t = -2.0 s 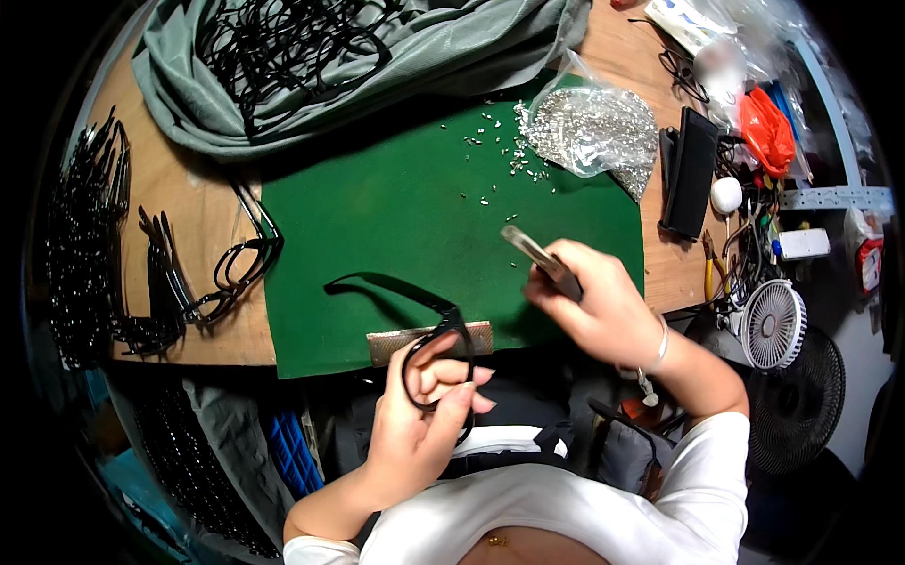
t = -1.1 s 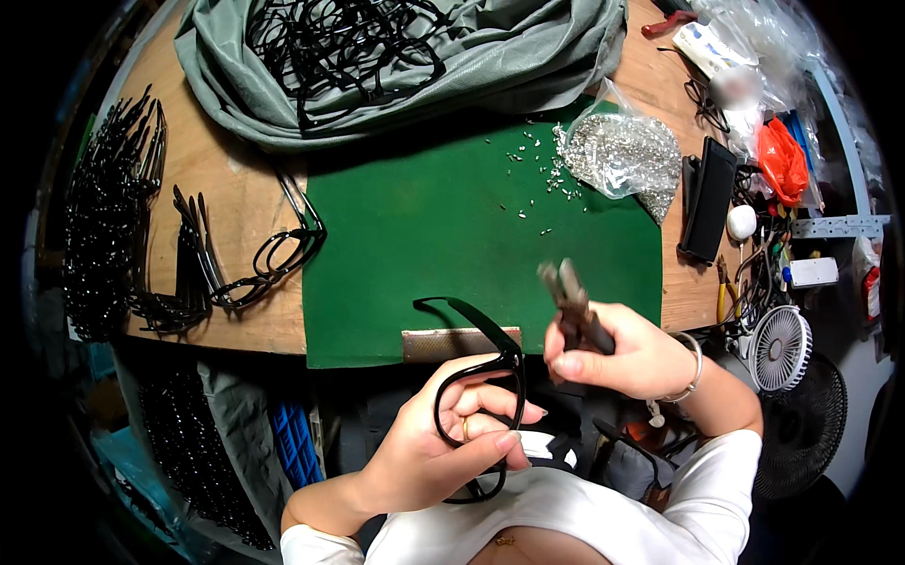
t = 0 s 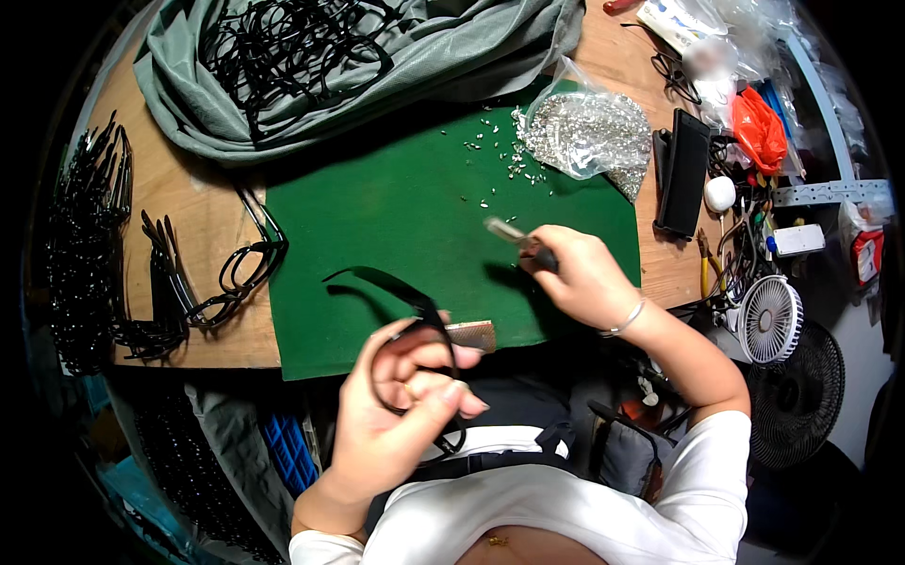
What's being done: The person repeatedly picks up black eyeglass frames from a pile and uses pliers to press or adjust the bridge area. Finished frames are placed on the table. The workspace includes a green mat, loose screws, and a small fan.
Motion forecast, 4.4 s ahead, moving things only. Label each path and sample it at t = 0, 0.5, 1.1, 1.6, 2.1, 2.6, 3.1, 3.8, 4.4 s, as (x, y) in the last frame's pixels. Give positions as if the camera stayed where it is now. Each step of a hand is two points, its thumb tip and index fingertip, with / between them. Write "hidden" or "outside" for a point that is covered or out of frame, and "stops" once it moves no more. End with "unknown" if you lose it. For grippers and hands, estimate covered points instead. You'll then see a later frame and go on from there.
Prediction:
flat-nose pliers with dark handles: (529, 247) (533, 289) (511, 290) (524, 381) (522, 373) (529, 261) (530, 272) (536, 269) (527, 284)
black eyeglass frame: (417, 360) (465, 353) (461, 385) (439, 414) (451, 415) (341, 299) (270, 249) (273, 261) (273, 261)
black eyeglass frame: hidden hidden hidden hidden hidden hidden hidden (362, 271) (436, 286)
left hand: (454, 390)/(431, 315) (495, 382)/(460, 323) (496, 414)/(472, 339) (466, 452)/(476, 393) (476, 444)/(478, 386) (376, 356)/(363, 304) (270, 270)/(248, 247) (239, 333)/(282, 336) (500, 406)/(406, 285)
right hand: (536, 271)/(537, 253) (494, 327)/(501, 308) (492, 327)/(484, 333) (517, 419)/(515, 397) (520, 404)/(531, 368) (523, 288)/(529, 268) (519, 299)/(525, 277) (553, 286)/(552, 271) (543, 296)/(546, 281)

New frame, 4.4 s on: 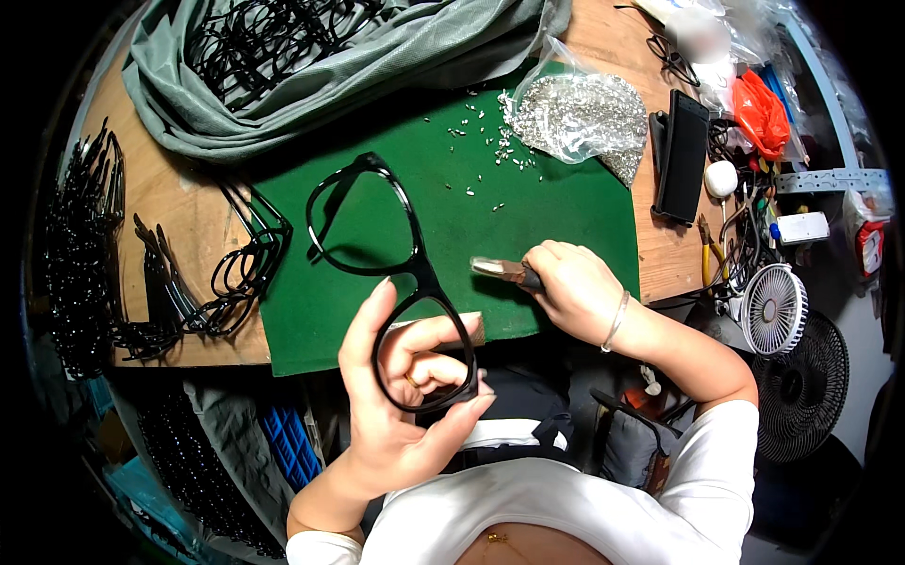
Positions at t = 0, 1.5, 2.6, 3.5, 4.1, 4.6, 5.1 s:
flat-nose pliers with dark handles: (516, 274) (501, 376) (493, 230) (487, 275) (507, 365) (506, 351) (494, 270)
black eyeglass frame: (410, 280) (377, 266) (410, 346) (419, 379) (409, 406) (419, 404) (296, 252)
left hand: (482, 402)/(377, 280) (453, 399)/(367, 267) (451, 421)/(428, 361) (478, 404)/(452, 325) (441, 438)/(450, 377) (456, 432)/(454, 368) (349, 276)/(331, 232)
right hand: (533, 286)/(536, 271) (491, 414)/(505, 384) (514, 249)/(515, 231) (459, 314)/(463, 322) (496, 407)/(494, 378) (503, 385)/(512, 356) (487, 300)/(494, 283)

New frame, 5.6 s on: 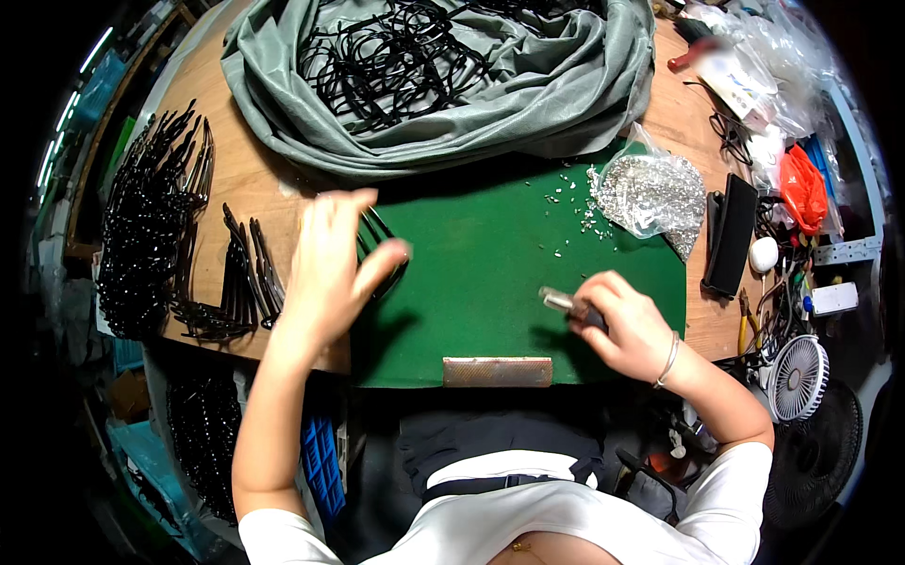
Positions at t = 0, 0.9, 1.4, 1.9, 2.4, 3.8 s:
flat-nose pliers with dark handles: (578, 308) (573, 276) (600, 298) (600, 326) (587, 352) (561, 322)
black eyeglass frame: hidden (472, 349) (495, 306) (518, 289) (502, 294) (474, 309)
left hand: (388, 236)/(369, 196) (503, 474)/(441, 378) (545, 410)/(469, 306) (562, 385)/(511, 300) (556, 423)/(473, 295) (523, 429)/(457, 307)
right hand: (582, 327)/(582, 305) (587, 292)/(589, 281) (591, 324)/(598, 314) (574, 368)/(574, 368) (565, 405)/(547, 394) (572, 337)/(572, 294)

